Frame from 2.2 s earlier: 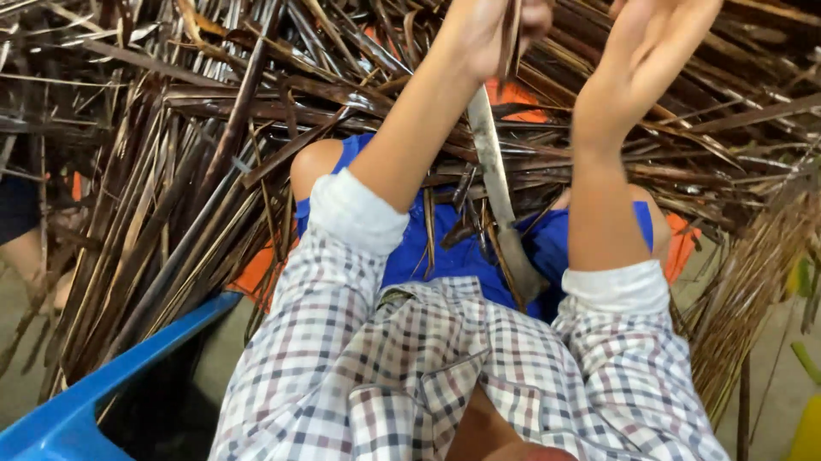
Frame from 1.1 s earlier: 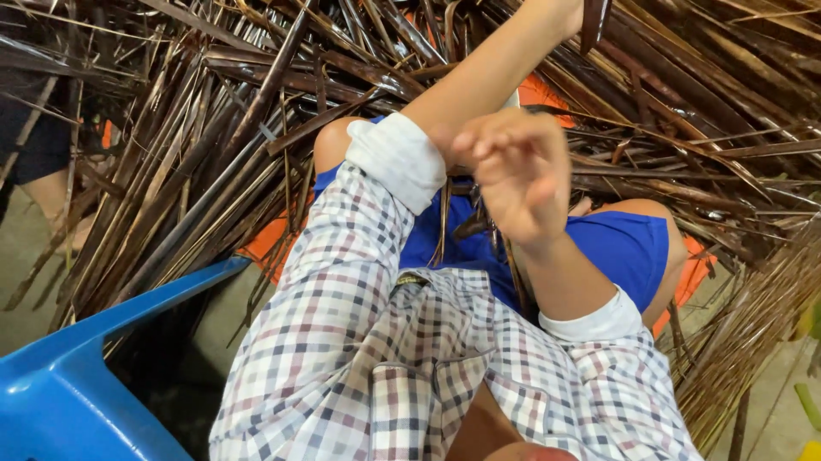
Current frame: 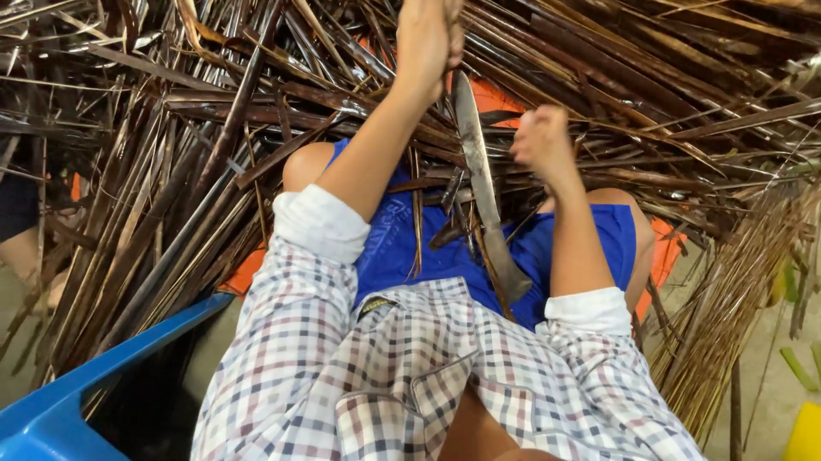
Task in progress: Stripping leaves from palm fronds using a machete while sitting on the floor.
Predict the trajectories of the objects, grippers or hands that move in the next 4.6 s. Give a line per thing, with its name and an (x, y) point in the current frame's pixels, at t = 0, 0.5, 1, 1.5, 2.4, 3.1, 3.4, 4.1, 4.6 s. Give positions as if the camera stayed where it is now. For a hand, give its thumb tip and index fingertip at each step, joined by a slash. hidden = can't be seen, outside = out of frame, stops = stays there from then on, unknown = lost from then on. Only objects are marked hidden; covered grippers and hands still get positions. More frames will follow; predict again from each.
machete with dark handle: (482, 186) (490, 184) (536, 152) (477, 163) (484, 133) (477, 127) (474, 126) (464, 130) (522, 93)
long brown palm leaflet with thin midrib: (454, 26) (413, 15) (422, 29) (538, 57) (641, 93) (598, 67) (641, 118) (647, 95) (577, 93)
left hand: outside/(457, 18) (422, 86)/(421, 54) (412, 121)/(423, 112) (435, 152)/(438, 133) (443, 159)/(463, 152) (444, 153)/(456, 149) (450, 157)/(456, 160) (449, 176)/(460, 150) (419, 187)/(432, 160)
right hand: (527, 115)/(535, 118) (473, 178)/(478, 162) (507, 198)/(499, 183) (468, 196)/(455, 193) (483, 182)/(468, 173) (480, 184)/(482, 133) (486, 188)/(486, 137) (478, 194)/(470, 145) (511, 168)/(510, 121)

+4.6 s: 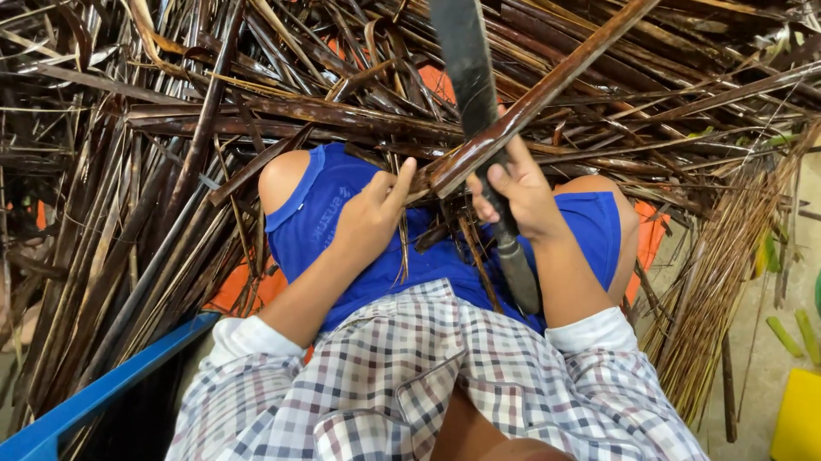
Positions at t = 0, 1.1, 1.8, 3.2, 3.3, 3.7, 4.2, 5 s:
machete with dark handle: (480, 125) (592, 105) (613, 112) (513, 122) (429, 128) (436, 121) (438, 119) (539, 119)
long brown palm leaflet with thin midrib: (552, 85) (541, 110) (511, 114) (397, 117) (393, 145) (571, 63) (589, 67) (616, 84)
left hand: (398, 191)/(410, 163) (299, 139)/(318, 127) (208, 127)/(240, 110) (404, 133)/(413, 127) (418, 151)/(425, 137) (446, 163)/(462, 156) (435, 168)/(449, 163) (389, 175)/(400, 154)
right hand: (491, 167)/(486, 118) (591, 115)/(619, 91) (615, 120)/(641, 108) (524, 189)/(582, 115) (477, 196)/(510, 116) (478, 189)/(478, 121) (479, 187)/(482, 123) (540, 155)/(562, 98)

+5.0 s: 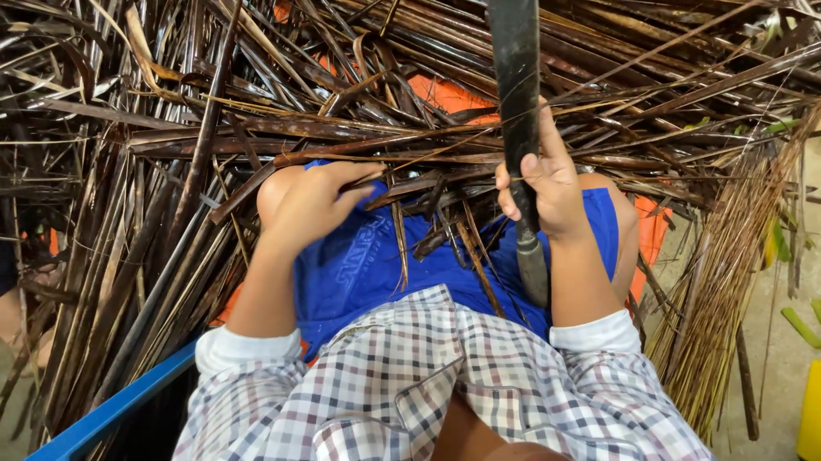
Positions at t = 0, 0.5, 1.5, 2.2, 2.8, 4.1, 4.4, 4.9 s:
machete with dark handle: (520, 122) (494, 121) (575, 124) (574, 120) (602, 122) (479, 126) (475, 125) (487, 124)
long brown palm leaflet with thin midrib: (590, 83) (565, 99) (489, 135) (414, 159) (135, 143) (551, 69) (554, 73) (569, 78)
left hand: (376, 186)/(386, 164) (425, 168)/(433, 161) (301, 177)/(310, 180) (181, 198)/(193, 189) (122, 180)/(127, 172) (442, 175)/(447, 163) (440, 161)/(449, 152) (414, 167)/(424, 150)
right hand: (523, 157)/(541, 100) (504, 167)/(516, 108) (578, 136)/(600, 91) (577, 129)/(597, 89) (601, 122)/(637, 91) (484, 167)/(498, 111) (480, 167)/(495, 111) (486, 164)/(508, 104)

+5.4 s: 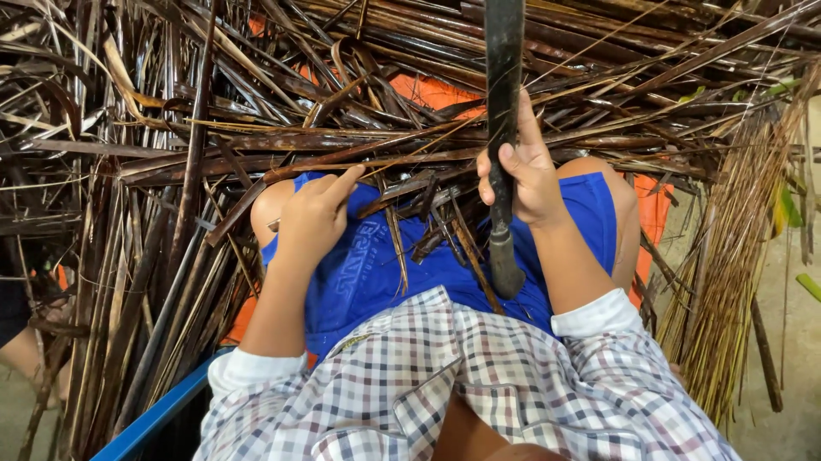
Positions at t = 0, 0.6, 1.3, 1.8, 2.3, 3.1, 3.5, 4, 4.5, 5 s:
machete with dark handle: (503, 115) (545, 110) (413, 140) (433, 134) (477, 131) (475, 126) (466, 128) (474, 126) (503, 127) (526, 119)
long brown palm leaflet with thin midrib: (539, 79) (465, 130) (477, 48) (510, 66) (512, 93) (532, 85) (530, 91) (518, 102) (462, 128) (427, 145)
left hand: (352, 187)/(359, 173) (310, 205)/(321, 188) (410, 173)/(408, 195) (393, 194)/(411, 199) (336, 224)/(354, 228) (408, 162)/(418, 154) (408, 164)/(413, 157) (382, 170)/(386, 167) (340, 184)/(342, 184) (308, 201)/(311, 199)
right hand: (502, 146)/(523, 90) (541, 134)/(572, 79) (432, 189)/(438, 123) (446, 182)/(452, 117) (477, 161)/(495, 97) (477, 168)/(497, 102) (475, 176)/(492, 109) (480, 170)/(498, 104) (499, 156)/(524, 92) (521, 148)/(550, 84)

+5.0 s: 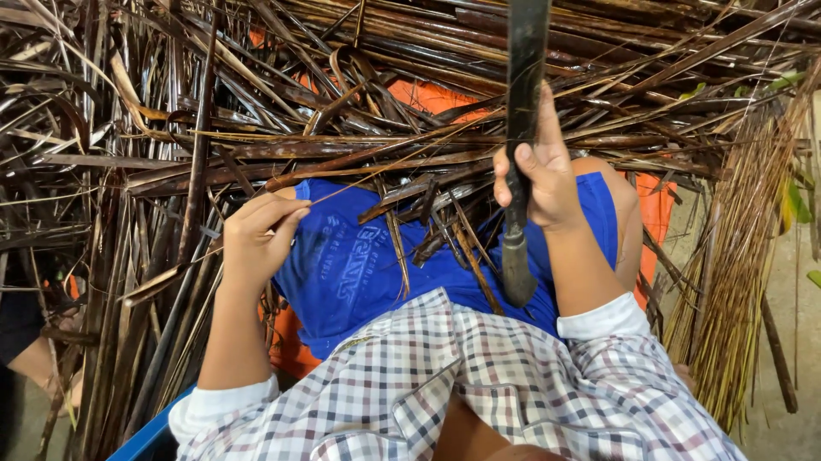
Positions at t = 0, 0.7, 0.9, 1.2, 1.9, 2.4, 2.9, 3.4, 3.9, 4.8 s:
machete with dark handle: (521, 122) (564, 114) (565, 110) (503, 120) (442, 131) (454, 133) (474, 134) (468, 140) (458, 136) (424, 143)
long brown palm leaflet with thin midrib: (423, 150) (368, 173) (110, 192) (87, 196) (405, 133) (369, 205) (336, 203) (359, 195) (342, 209) (323, 234)
left hand: (307, 208)/(310, 205) (198, 225)/(205, 219) (119, 226)/(119, 208) (67, 210)/(84, 204) (336, 166)/(330, 164) (397, 176)/(410, 178) (431, 171)/(432, 124) (426, 174)/(421, 173) (423, 148)/(434, 137) (408, 155)/(427, 152)
right hand: (516, 150)/(544, 86) (561, 121)/(596, 70) (559, 113)/(607, 71) (495, 141)/(500, 107) (461, 162)/(447, 130) (467, 156)/(464, 120) (480, 141)/(470, 125) (472, 148)/(467, 137) (468, 167)/(461, 136) (451, 188)/(444, 164)

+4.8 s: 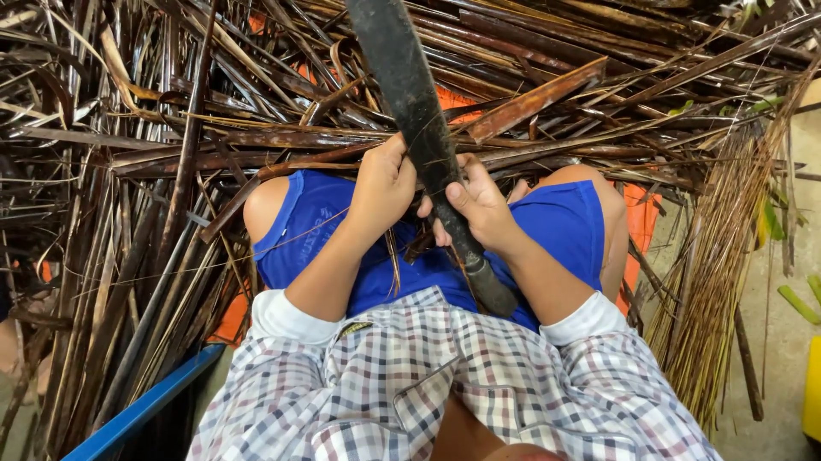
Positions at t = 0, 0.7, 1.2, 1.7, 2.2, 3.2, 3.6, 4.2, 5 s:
machete with dark handle: (427, 138) (429, 136) (447, 136) (456, 135) (469, 129) (450, 197) stops
long brown palm leaflet with thin midrib: (321, 224) (312, 217) (303, 217) (305, 211) (291, 223) (342, 207) (737, 221) hidden hidden
left hand: (411, 149)/(430, 148) (389, 149)/(397, 156) (386, 156)/(396, 164) (386, 153)/(391, 150) (368, 161)/(373, 162) (416, 191)/(418, 191) (307, 124)/(326, 111) (393, 90)/(399, 76) (396, 92)/(401, 77)
right hand: (452, 185)/(445, 161) (450, 180)/(451, 160) (464, 171)/(460, 155) (472, 175)/(473, 154) (482, 157)/(482, 141) (491, 185)/(479, 167) (729, 270)/(723, 257) (678, 207)/(688, 198) (539, 45)/(543, 22)

